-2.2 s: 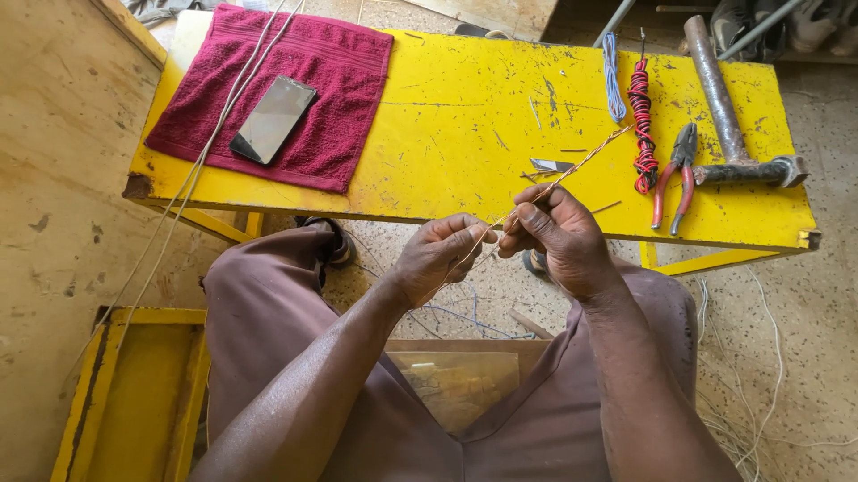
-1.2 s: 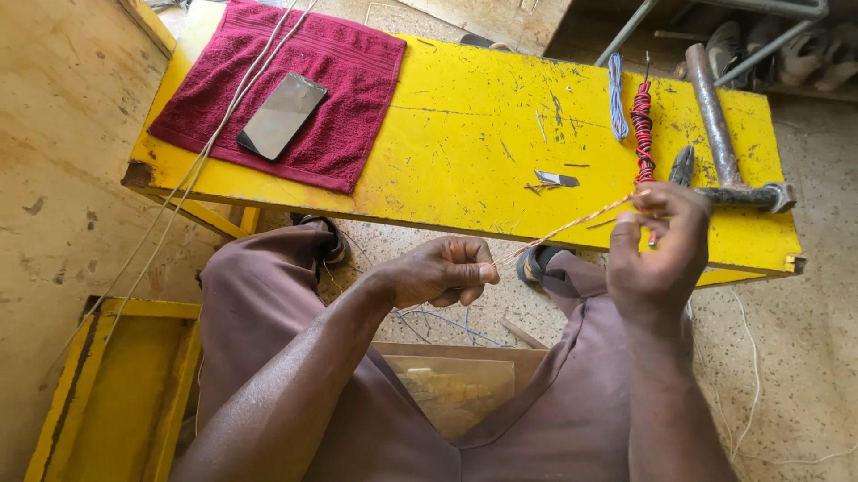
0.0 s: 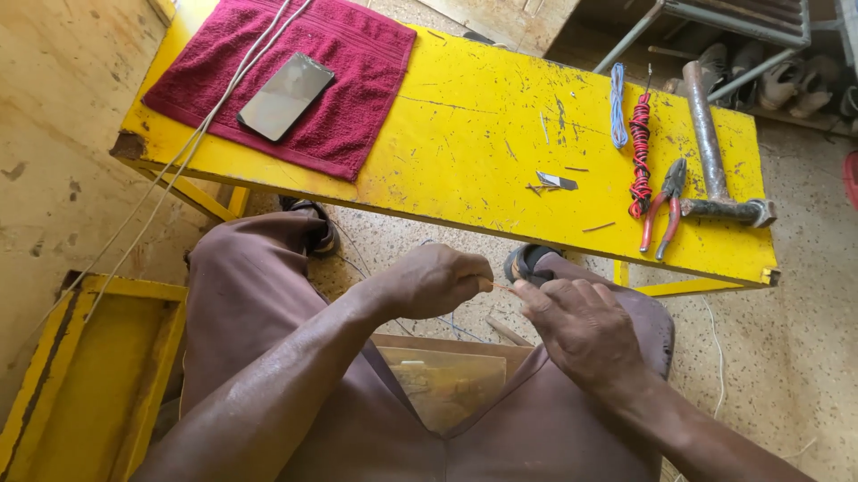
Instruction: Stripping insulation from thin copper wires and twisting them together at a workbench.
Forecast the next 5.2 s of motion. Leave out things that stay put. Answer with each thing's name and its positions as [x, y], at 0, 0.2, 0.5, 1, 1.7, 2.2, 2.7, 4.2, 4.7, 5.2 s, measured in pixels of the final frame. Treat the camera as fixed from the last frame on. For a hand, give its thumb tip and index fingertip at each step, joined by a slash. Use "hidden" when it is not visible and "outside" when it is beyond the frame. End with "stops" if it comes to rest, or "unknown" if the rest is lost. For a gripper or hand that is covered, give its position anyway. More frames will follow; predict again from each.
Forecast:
twisted copper wire bundle: [516, 291] [517, 297] [521, 301] [544, 312] [517, 257] [388, 80] outside [609, 145] [600, 190] [560, 188]
left hand: [483, 282]/[492, 284] [494, 286]/[506, 298] [481, 283]/[495, 289] [499, 310]/[487, 329] [462, 262]/[453, 270] [375, 125]/[388, 116] [402, 129]/[428, 115] [523, 231]/[533, 223] [506, 274]/[509, 277] [519, 123]/[536, 107]
right hand: [523, 313]/[515, 281] [538, 304]/[515, 286] [526, 306]/[506, 298] [530, 315]/[541, 315] [607, 263]/[593, 263] [515, 299]/[522, 287] [517, 280]/[519, 277] [710, 106]/[685, 92] [652, 125]/[626, 106] [565, 153]/[540, 132]

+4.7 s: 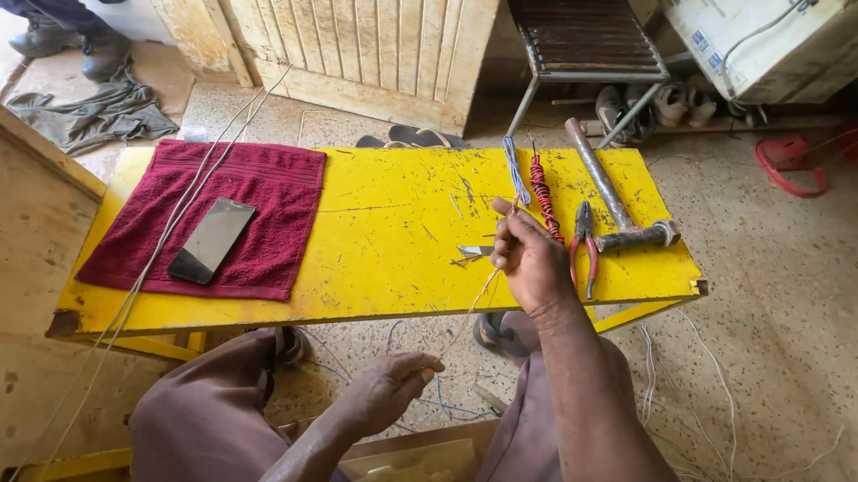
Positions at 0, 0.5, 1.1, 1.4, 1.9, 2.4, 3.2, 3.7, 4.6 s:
twisted copper wire bundle: [493, 276] [454, 286] [431, 317] [435, 331] [393, 322] [422, 323] [437, 327] [406, 317] [395, 303]
left hand: [433, 370]/[441, 369] [395, 250]/[409, 232] [393, 267]/[398, 258] [404, 289]/[407, 275] [389, 280]/[400, 277] [403, 301]/[400, 293] [412, 304]/[423, 295] [383, 279]/[382, 288] [355, 257]/[360, 273]
right hand: [514, 217]/[494, 203] [447, 258]/[427, 242] [425, 277]/[405, 288] [419, 280]/[407, 301] [400, 313]/[386, 335] [425, 312]/[414, 340] [442, 309]/[430, 334] [393, 302]/[376, 301] [395, 299]/[375, 311]

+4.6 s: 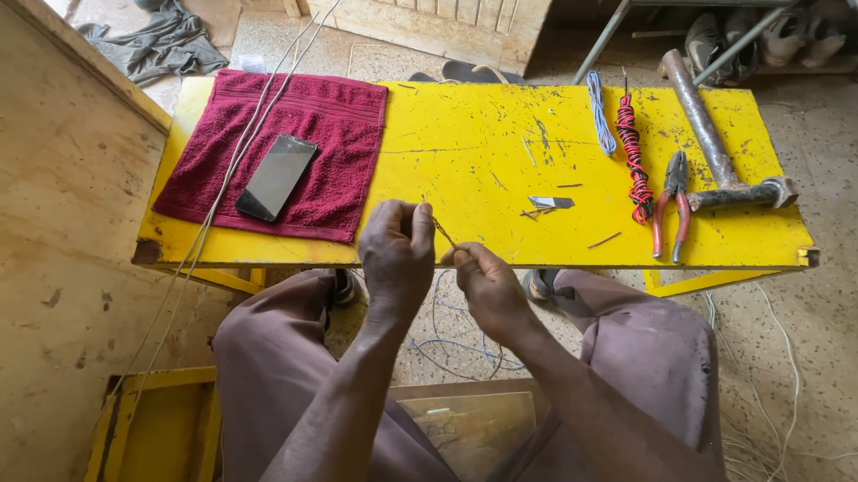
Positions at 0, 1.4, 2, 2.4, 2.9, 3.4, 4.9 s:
twisted copper wire bundle: [463, 257] [457, 250] [454, 254] [486, 299] [446, 243] [433, 237] [455, 241]
left hand: [423, 205]/[427, 222] [414, 204]/[446, 195] [441, 213]/[447, 223] [496, 317]/[528, 305] [443, 218]/[443, 218] [426, 209]/[428, 217] [448, 222]/[456, 224]
right hand: [462, 253]/[440, 264] [472, 257]/[449, 280] [467, 258]/[449, 285] [511, 320]/[483, 311] [468, 268]/[451, 292] [454, 261]/[436, 256] [474, 253]/[456, 274]

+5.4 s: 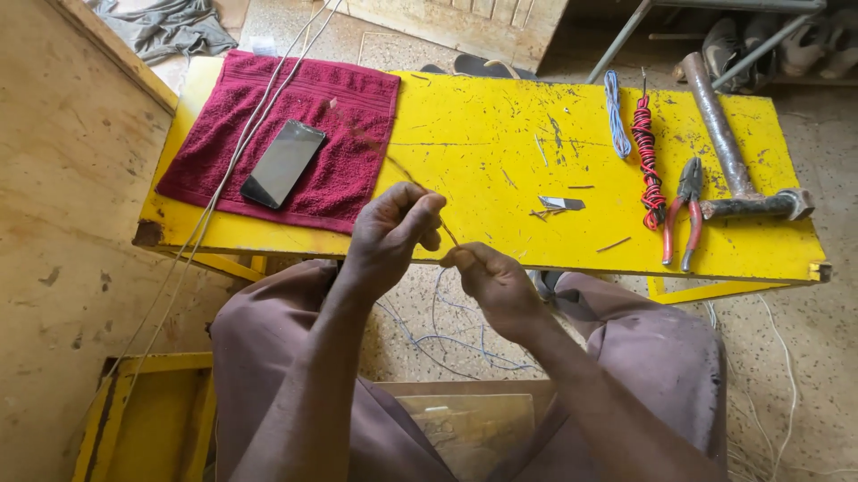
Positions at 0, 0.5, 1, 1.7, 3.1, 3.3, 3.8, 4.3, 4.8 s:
twisted copper wire bundle: [446, 230] [426, 231] [427, 233] [272, 256] [416, 329] [414, 322] [379, 336] [392, 351] [358, 340]
left hand: [440, 201]/[443, 206] [413, 186]/[425, 190] [368, 128]/[408, 185] [29, 165]/[98, 81] [321, 277]/[336, 288] [319, 268]/[338, 290] [261, 254]/[296, 233] [303, 282]/[318, 280] [216, 245]/[266, 240]
right hand: [461, 251]/[444, 266] [449, 255]/[438, 261] [483, 313]/[455, 337] [477, 350]/[457, 385] [538, 381]/[512, 371] [513, 374]/[499, 357] [497, 403]/[485, 436] [503, 403]/[475, 396] [486, 418]/[459, 421]

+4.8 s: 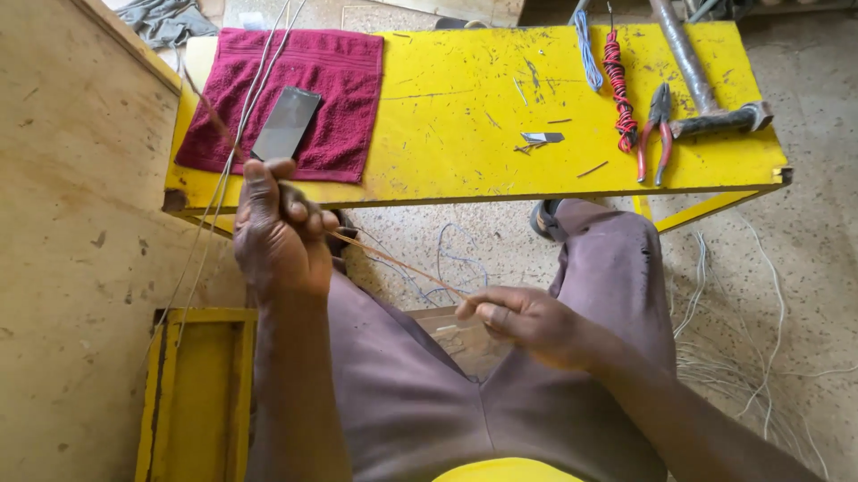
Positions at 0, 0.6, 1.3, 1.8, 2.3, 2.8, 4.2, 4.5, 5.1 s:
twisted copper wire bundle: [369, 249] [369, 258] [371, 274] [353, 253] [322, 240] [341, 238] [349, 251] [276, 320] [235, 343]
left hand: [244, 173]/[283, 169] [273, 206]/[299, 187] [249, 218]/[297, 166] [260, 173]/[275, 205] [230, 173]/[254, 195] [247, 209]/[276, 195] [269, 205]/[265, 237] [77, 208]/[117, 175] [96, 261]/[76, 285]
right hand: [483, 308]/[461, 315] [493, 321]/[484, 344] [510, 332]/[498, 356] [485, 323]/[478, 310] [492, 327]/[480, 339] [516, 307]/[499, 317] [520, 335]/[506, 337] [443, 402]/[441, 411] [495, 431]/[458, 431]

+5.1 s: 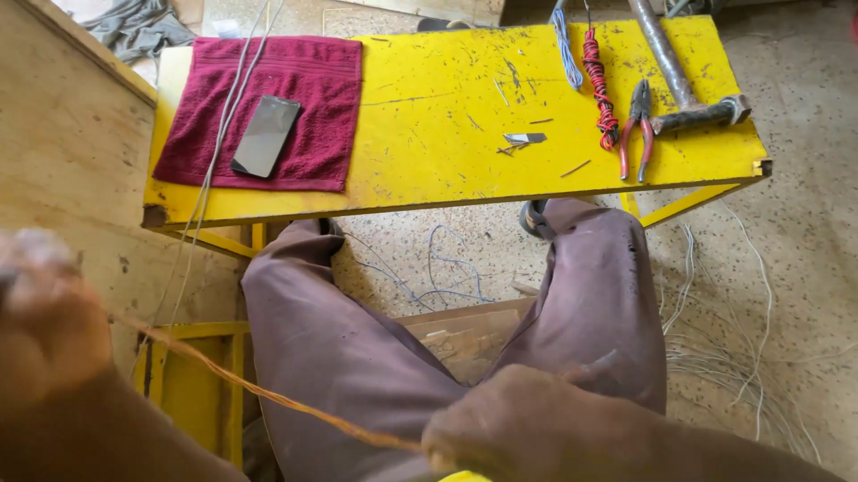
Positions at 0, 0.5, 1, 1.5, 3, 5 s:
twisted copper wire bundle: [208, 364] [188, 299] [239, 272] [234, 279] [335, 247] [187, 191]
left hand: [60, 288]/[39, 314] outside [17, 214]/[98, 259] [33, 212]/[89, 238] [293, 251]/[332, 215] [265, 251]/[305, 240]
right hand: [477, 436]/[440, 438] [455, 383]/[459, 388] [506, 295]/[488, 291] [509, 358]/[506, 374] [503, 345]/[484, 358] [458, 370]/[447, 389]

